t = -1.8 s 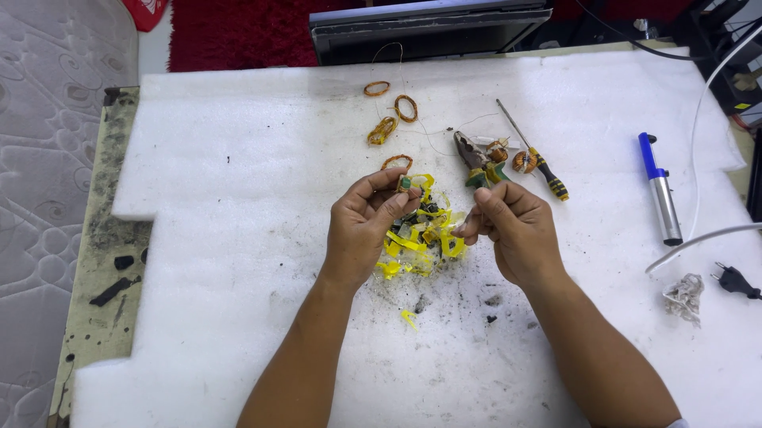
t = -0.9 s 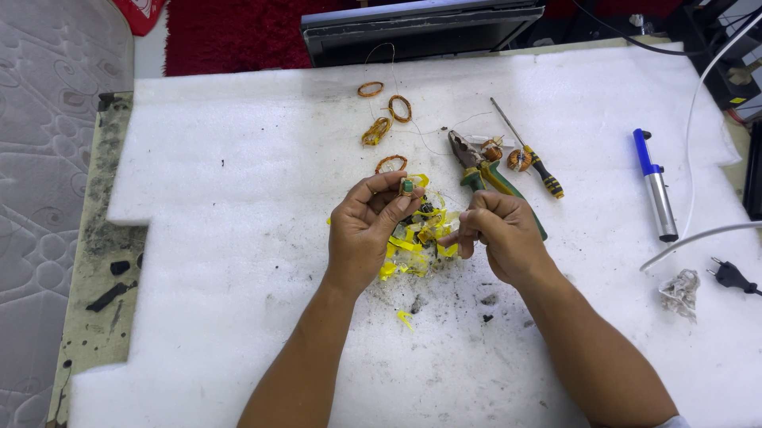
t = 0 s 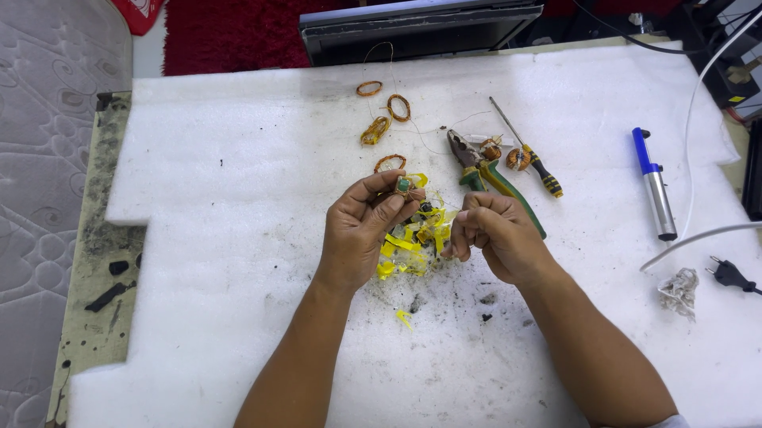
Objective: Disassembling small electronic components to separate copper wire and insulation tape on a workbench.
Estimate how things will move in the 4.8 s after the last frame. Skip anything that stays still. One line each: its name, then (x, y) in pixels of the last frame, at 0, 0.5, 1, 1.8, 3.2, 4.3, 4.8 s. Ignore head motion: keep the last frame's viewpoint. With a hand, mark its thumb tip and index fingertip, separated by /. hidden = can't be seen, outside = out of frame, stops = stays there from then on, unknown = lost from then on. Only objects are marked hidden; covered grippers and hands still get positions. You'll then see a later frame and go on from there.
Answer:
small green ring core wound with copper wire: (404, 185) (423, 198) (424, 199) (434, 207) (464, 259) (447, 236) (440, 227)
left hand: (398, 199)/(401, 176) (416, 211)/(422, 189) (414, 209)/(425, 187) (420, 213)/(431, 184) (456, 264)/(476, 251) (434, 231)/(451, 229) (431, 224)/(444, 207)
right hand: (456, 216)/(473, 238) (445, 219)/(450, 241) (450, 216)/(436, 219) (440, 227)/(432, 217) (528, 158)/(515, 166) (455, 228)/(442, 215) (453, 232)/(448, 222)

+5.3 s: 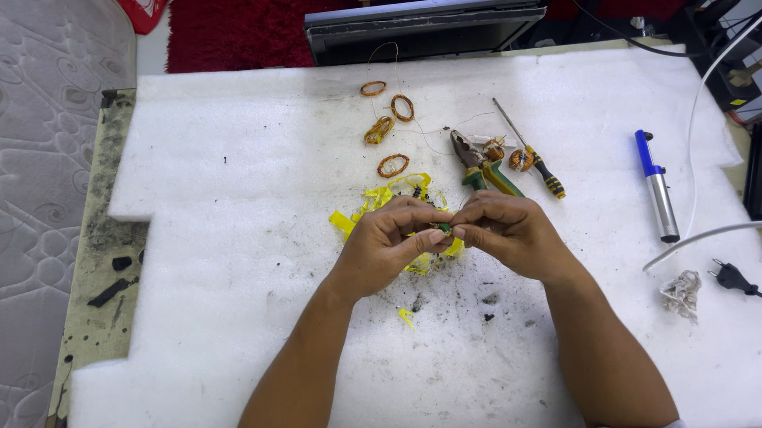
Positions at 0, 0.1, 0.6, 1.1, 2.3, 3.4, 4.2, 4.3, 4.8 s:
small green ring core wound with copper wire: (443, 229) (444, 232) (447, 245) (399, 189) (437, 213) (388, 177) (419, 196) (419, 198) (436, 211)
left hand: (438, 233)/(448, 215) (440, 235)/(449, 218) (449, 258)/(453, 236) (404, 200)/(399, 186) (436, 224)/(435, 195) (381, 186)/(387, 166) (413, 204)/(419, 181) (416, 206)/(422, 182) (433, 218)/(438, 192)
right hand: (455, 232)/(449, 224) (454, 233)/(450, 224) (475, 201)/(475, 197) (467, 212)/(468, 211) (457, 206)/(446, 195) (442, 233)/(437, 236) (441, 230)/(438, 236) (441, 228)/(439, 234) (448, 213)/(441, 194)

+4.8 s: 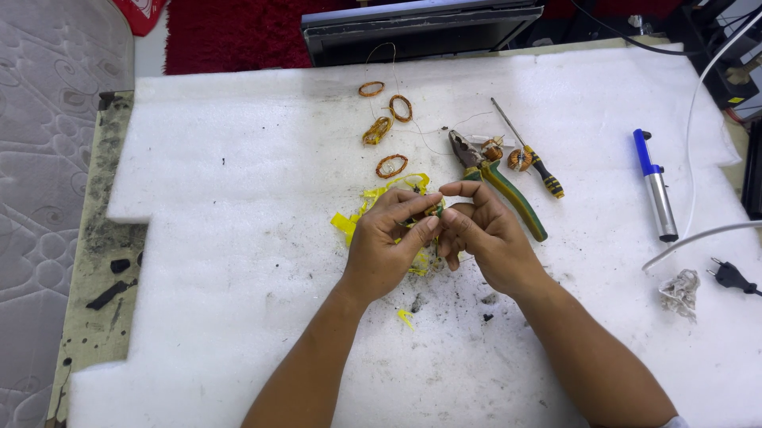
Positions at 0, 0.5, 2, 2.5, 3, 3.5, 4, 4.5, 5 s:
small green ring core wound with copper wire: (436, 210) (439, 230) (450, 247) (430, 216) (393, 185) (388, 178) (389, 178) (392, 179) (421, 193)
left hand: (433, 217)/(437, 192) (444, 240)/(452, 222) (444, 249)/(459, 241) (427, 223)/(432, 210) (386, 190)/(394, 177) (376, 185)/(387, 168) (381, 189)/(387, 166) (386, 191)/(390, 167) (414, 203)/(419, 180)
right hand: (447, 213)/(440, 193) (446, 217)/(444, 209) (494, 182)/(483, 182) (536, 158)/(519, 156) (489, 198)/(463, 203) (492, 184)/(474, 176) (472, 201)/(459, 220) (470, 203)/(456, 224) (449, 212)/(440, 229)

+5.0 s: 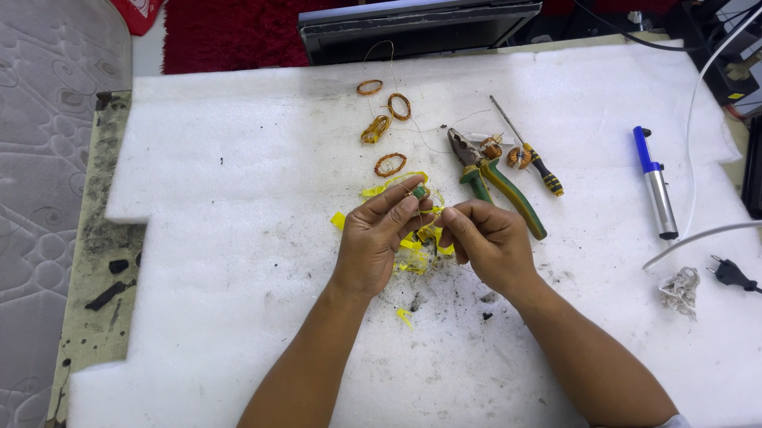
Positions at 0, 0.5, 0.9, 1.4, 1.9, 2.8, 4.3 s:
small green ring core wound with copper wire: (419, 191) (437, 209) (447, 231) (458, 256) (436, 229) (426, 206) (347, 164)
left hand: (412, 202)/(417, 178) (425, 211)/(436, 189) (446, 239)/(460, 227) (452, 253)/(468, 248) (427, 226)/(436, 217) (423, 217)/(425, 199) (346, 176)/(341, 162)
right hand: (448, 210)/(439, 228) (438, 217)/(434, 235) (441, 220)/(437, 207) (535, 154)/(529, 156) (450, 218)/(440, 204) (513, 160)/(508, 160) (486, 228)/(454, 240)

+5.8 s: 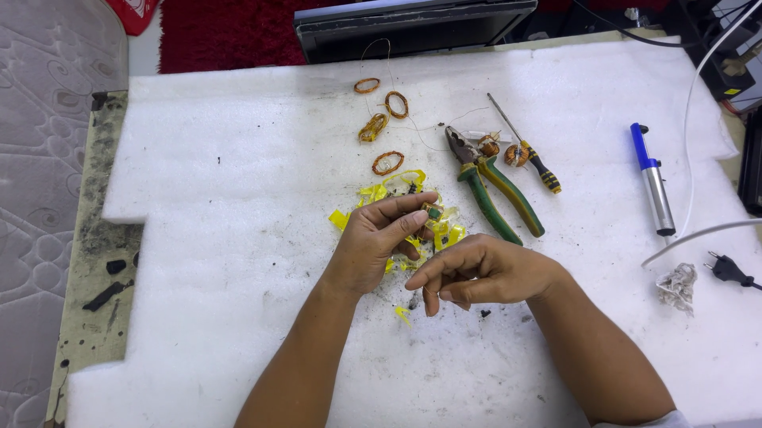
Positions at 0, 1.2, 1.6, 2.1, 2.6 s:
small green ring core wound with copper wire: (433, 213) (436, 218) (445, 227) (433, 216) (457, 249)
left hand: (422, 214)/(430, 196) (432, 226)/(435, 207) (438, 229)/(442, 213) (429, 220)/(433, 203) (449, 246)/(455, 235)
right hand: (443, 295)/(410, 287) (446, 206)/(450, 198) (502, 164)/(511, 161) (467, 185)/(458, 193) (525, 148)/(510, 161)

